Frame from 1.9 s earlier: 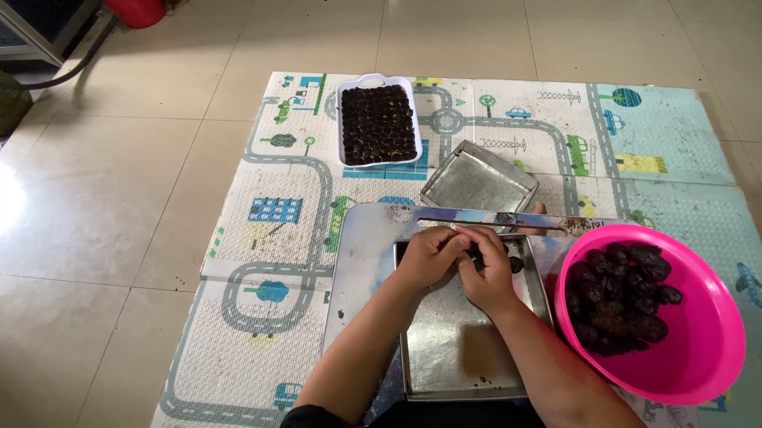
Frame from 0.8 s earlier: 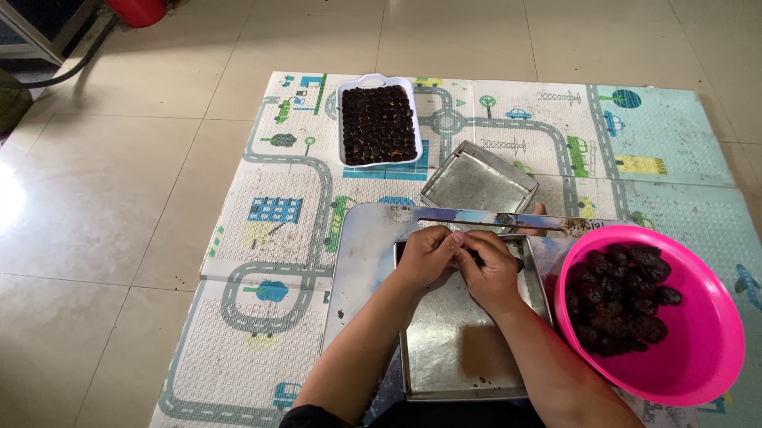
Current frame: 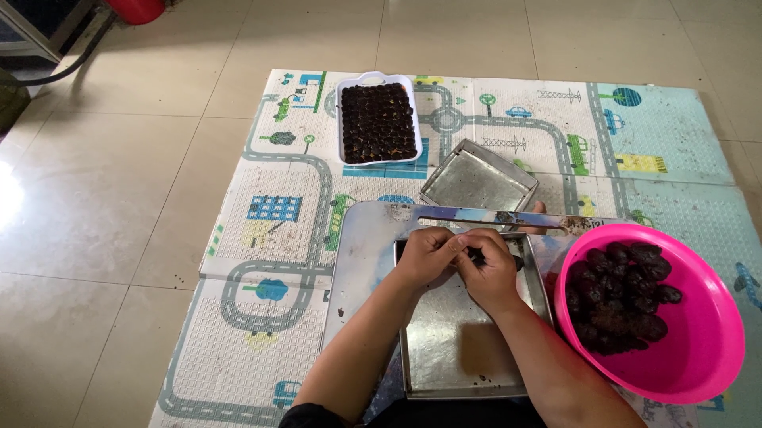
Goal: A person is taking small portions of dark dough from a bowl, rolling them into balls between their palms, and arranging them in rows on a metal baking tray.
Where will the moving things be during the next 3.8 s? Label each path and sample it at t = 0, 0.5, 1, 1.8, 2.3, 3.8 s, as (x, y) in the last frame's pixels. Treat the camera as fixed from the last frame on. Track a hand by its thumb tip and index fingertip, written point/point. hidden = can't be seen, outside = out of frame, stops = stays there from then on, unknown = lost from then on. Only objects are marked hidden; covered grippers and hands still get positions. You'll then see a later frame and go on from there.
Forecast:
right hand: (453, 246)/(459, 241) (455, 248)/(455, 225) (453, 244)/(460, 235) (449, 245)/(455, 233) (454, 243)/(459, 223) (457, 258)/(453, 232)

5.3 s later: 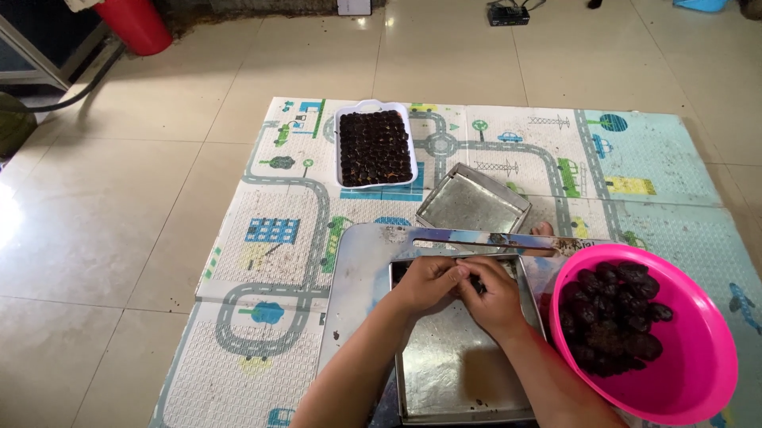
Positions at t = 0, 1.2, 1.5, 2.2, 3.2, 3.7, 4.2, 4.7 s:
small dark dough ball: (474, 281) (472, 277) (473, 274) (464, 267) stops
left hand: (466, 271)/(463, 285) (463, 267)/(464, 274) (463, 268)/(463, 262) (459, 263)/(460, 258) (458, 262)/(461, 258) (457, 260)/(458, 259) (459, 261)/(460, 257) (459, 258)/(464, 253)
right hand: (460, 272)/(458, 261) (461, 273)/(457, 256) (461, 272)/(464, 262) (470, 268)/(477, 261) (468, 269)/(470, 257) (468, 266)/(466, 263) (467, 266)/(466, 267) (470, 263)/(464, 274)

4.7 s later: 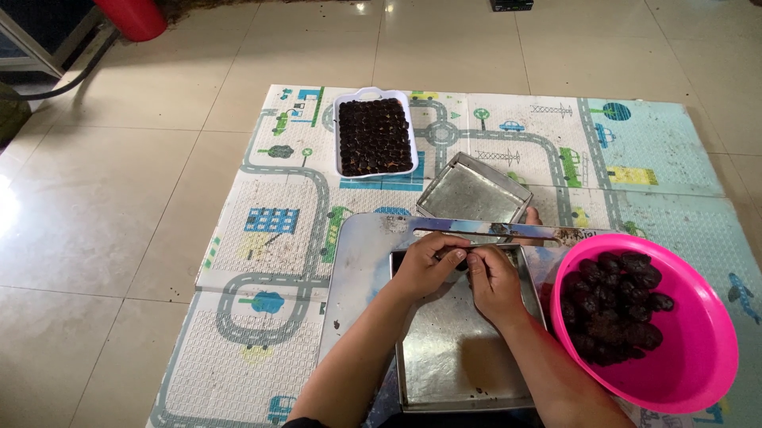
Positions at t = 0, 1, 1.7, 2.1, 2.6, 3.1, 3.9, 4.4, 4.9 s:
left hand: (461, 249)/(467, 244) (457, 248)/(461, 247) (458, 252)/(459, 251) (466, 255)/(466, 249) (461, 251)/(462, 240) (461, 251)/(461, 244) (463, 253)/(464, 247) (464, 256)/(461, 251) (466, 261)/(464, 259)
right hand: (472, 253)/(466, 265) (462, 262)/(460, 267) (467, 263)/(466, 261) (469, 257)/(466, 259) (467, 259)/(466, 267) (470, 256)/(467, 257) (472, 255)/(469, 252) stops

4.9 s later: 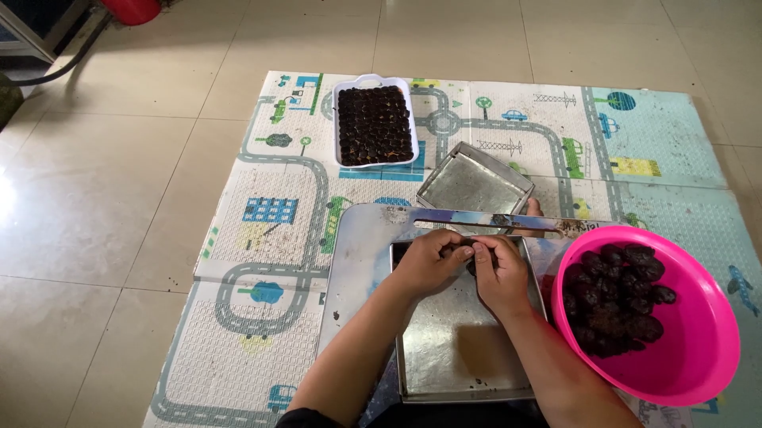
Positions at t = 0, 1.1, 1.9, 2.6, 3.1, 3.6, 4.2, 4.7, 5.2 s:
left hand: (467, 250)/(464, 249) (462, 244)/(459, 243) (461, 243)/(460, 239) (462, 242)/(464, 241) (459, 235)/(463, 234) (459, 238)/(463, 235) (458, 234)/(463, 236) (459, 238)/(461, 238) (462, 241)/(464, 236)
right hand: (479, 243)/(471, 239) (470, 249)/(470, 237) stops

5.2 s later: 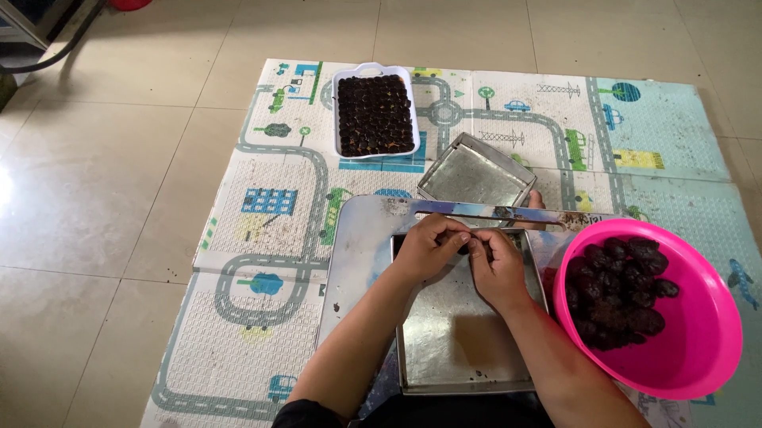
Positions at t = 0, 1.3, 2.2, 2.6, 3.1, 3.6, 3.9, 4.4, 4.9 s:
small dark dough ball: (466, 245) (458, 267) (463, 259) stops
left hand: (465, 234)/(466, 229) (434, 210)/(442, 202) (431, 209)/(443, 203) (432, 209)/(442, 203) (435, 208)/(442, 199) (439, 210)/(445, 202) (442, 211)/(446, 203) stops
right hand: (471, 240)/(466, 240) (458, 279)/(458, 258) (461, 268)/(466, 249) (467, 300)/(473, 286) (628, 337)/(634, 300) (623, 334)/(625, 303) (619, 328)/(628, 306) (613, 320)/(616, 297) (603, 318)/(616, 304)

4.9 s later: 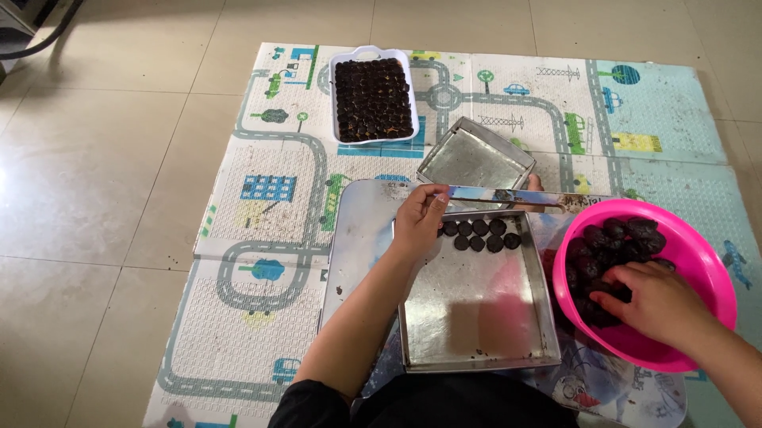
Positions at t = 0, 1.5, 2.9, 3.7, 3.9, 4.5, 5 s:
small dark dough lump: (611, 292) (604, 299) hidden hidden (476, 217) (460, 225) (473, 217)
left hand: (443, 199)/(447, 192) (446, 201)/(451, 192) (447, 202)/(452, 194) (441, 195)/(451, 194) (443, 195)/(452, 193) (457, 204)/(461, 200) (463, 213)/(459, 216)
right hand: (599, 301)/(611, 287) (592, 308)/(597, 295) (736, 270)/(723, 292) (476, 223)/(473, 224) (466, 217)/(467, 210) (479, 215)/(469, 211) (465, 219)/(471, 199)

